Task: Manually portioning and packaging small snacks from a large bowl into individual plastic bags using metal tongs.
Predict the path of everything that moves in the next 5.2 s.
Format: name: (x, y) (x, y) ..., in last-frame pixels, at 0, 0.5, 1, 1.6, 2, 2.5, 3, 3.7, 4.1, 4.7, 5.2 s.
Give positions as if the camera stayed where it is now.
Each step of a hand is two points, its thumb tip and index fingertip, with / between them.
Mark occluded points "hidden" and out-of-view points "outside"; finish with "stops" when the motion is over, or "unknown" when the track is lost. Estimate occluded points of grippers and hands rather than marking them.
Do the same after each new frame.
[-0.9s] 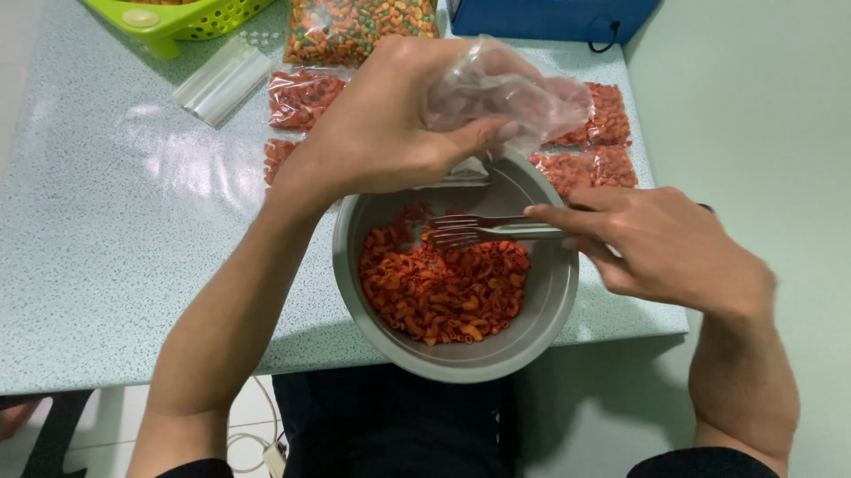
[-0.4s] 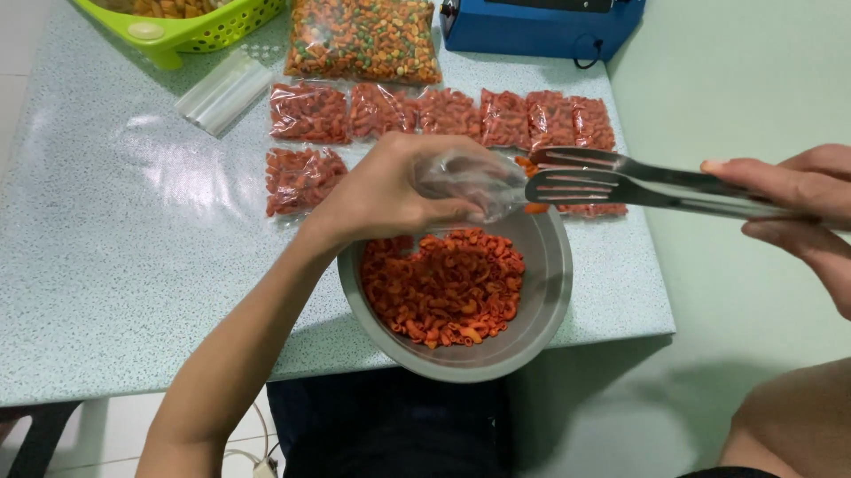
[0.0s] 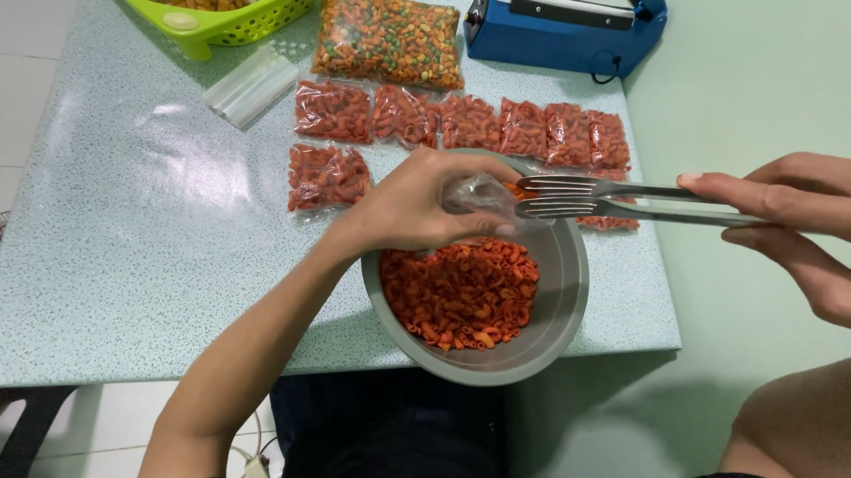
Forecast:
metal tongs: (665, 203) (661, 206) (642, 199) (657, 195) (656, 143) (555, 124) (600, 121) (592, 260) (546, 257) (661, 252) (657, 200)
small clear plastic bag: (481, 203) (472, 201) (480, 210) (483, 206) (487, 206) (484, 200) (500, 207) (487, 168) (484, 164) (484, 189) (484, 202)
portion of red macaroni snacks: (520, 191) (520, 207) (507, 207) (508, 209) hidden hidden hidden hidden hidden hidden hidden
portion of red macaroni snacks: hidden hidden hidden hidden hidden hidden hidden hidden hidden (538, 238) (524, 183)
left hand: (505, 230)/(523, 189) (504, 228)/(518, 191) (493, 243)/(520, 202) (493, 242)/(530, 176) (493, 231)/(530, 162) (497, 241)/(520, 177) (493, 230)/(520, 183) (486, 195)/(492, 156) (490, 193)/(489, 140) (492, 205)/(495, 180) (499, 235)/(512, 200)
right hand: (731, 224)/(686, 178) (727, 220)/(675, 180) (716, 220)/(656, 163) (720, 215)/(669, 171) (667, 205)/(671, 150) (518, 190)/(525, 199) (534, 180)/(535, 186) (569, 285)/(570, 228) (531, 274)/(526, 241) (685, 281)/(667, 228) (683, 230)/(678, 171)

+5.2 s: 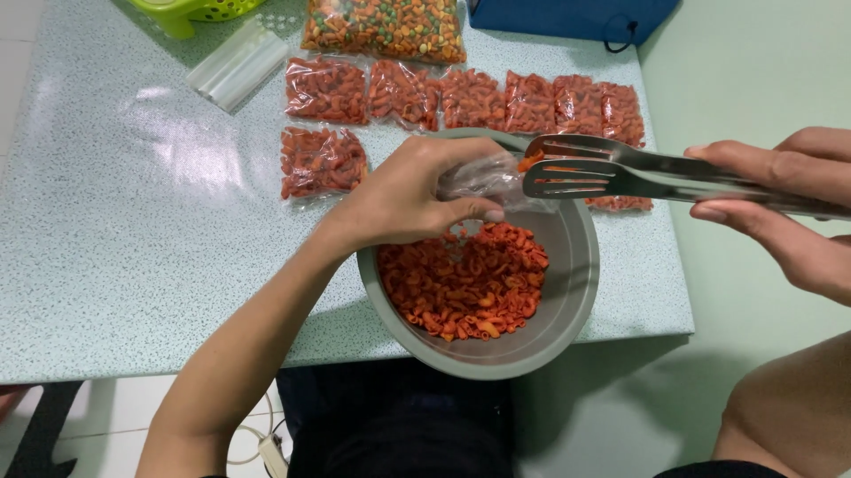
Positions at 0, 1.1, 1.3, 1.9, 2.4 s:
metal tongs: (675, 178) (661, 163) (646, 172) (636, 177) (650, 172)
portion of red macaroni snacks: (531, 162) (518, 144) (507, 150) (497, 162) (503, 164)
left hand: (503, 220)/(517, 182) (493, 219)/(508, 189) (507, 215)/(513, 172) (496, 214)/(516, 147) (498, 220)/(518, 141)
right hand: (703, 211)/(699, 146) (679, 203)/(681, 134) (673, 211)/(671, 142) (665, 215)/(656, 144) (674, 212)/(669, 143)

